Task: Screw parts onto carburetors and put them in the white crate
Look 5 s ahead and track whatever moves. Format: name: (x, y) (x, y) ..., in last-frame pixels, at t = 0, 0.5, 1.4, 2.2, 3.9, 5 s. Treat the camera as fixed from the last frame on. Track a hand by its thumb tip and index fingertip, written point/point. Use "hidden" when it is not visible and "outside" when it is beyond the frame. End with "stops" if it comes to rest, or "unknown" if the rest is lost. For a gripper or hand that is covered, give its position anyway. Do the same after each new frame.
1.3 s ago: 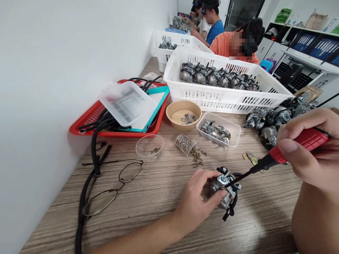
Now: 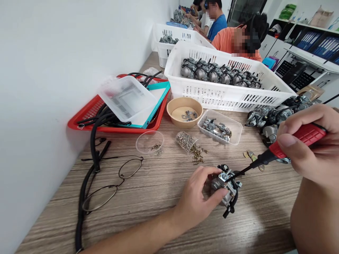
red-handled screwdriver: (279, 149) (281, 153) (281, 154) (270, 146) (272, 146) (273, 152)
right hand: (270, 136)/(286, 141) (272, 139)/(284, 145) (275, 138)/(283, 149) (278, 139)/(273, 120) (273, 140)/(267, 106) (268, 139)/(263, 141)

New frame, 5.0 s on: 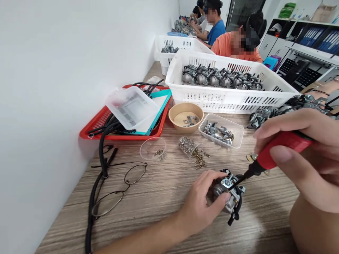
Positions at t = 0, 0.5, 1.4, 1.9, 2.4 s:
right hand: (262, 145)/(257, 147) (259, 141)/(255, 139) (258, 153)/(251, 151) (258, 145)/(251, 144) (256, 148)/(251, 132)

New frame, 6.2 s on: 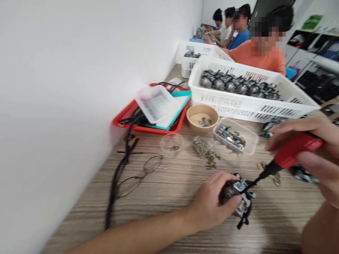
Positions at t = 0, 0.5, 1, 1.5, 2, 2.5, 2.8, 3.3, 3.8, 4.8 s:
red-handled screwdriver: (283, 157) (283, 160) (280, 159) (283, 161) (285, 164) (283, 162) (286, 165) (287, 152) (281, 152) (279, 155)
left hand: (241, 198)/(240, 182) (237, 197)/(238, 184) (238, 198)/(239, 183) (237, 198)/(237, 181) (237, 199)/(236, 181) (237, 198)/(236, 182) (236, 197)/(236, 182) (236, 203)/(237, 188) stops
right hand: (288, 148)/(275, 140) (280, 153)/(273, 142) (276, 151)/(271, 139) (273, 154)/(272, 140) (275, 152)/(270, 137) (281, 158)/(272, 140) (275, 157)/(273, 145) (285, 136)/(293, 142) (277, 138)/(286, 144) (281, 143)/(271, 139)

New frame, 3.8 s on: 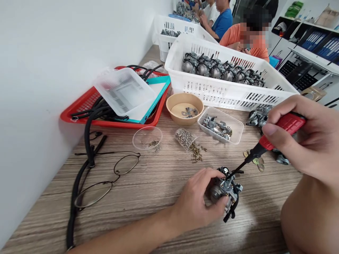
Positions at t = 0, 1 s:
right hand: (264, 125)/(273, 132) (269, 131)/(257, 127)

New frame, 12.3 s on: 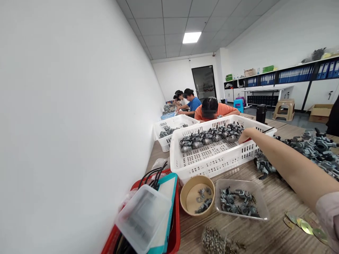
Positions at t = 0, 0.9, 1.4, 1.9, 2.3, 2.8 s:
metal carburetor: hidden (237, 133) outside outside outside outside

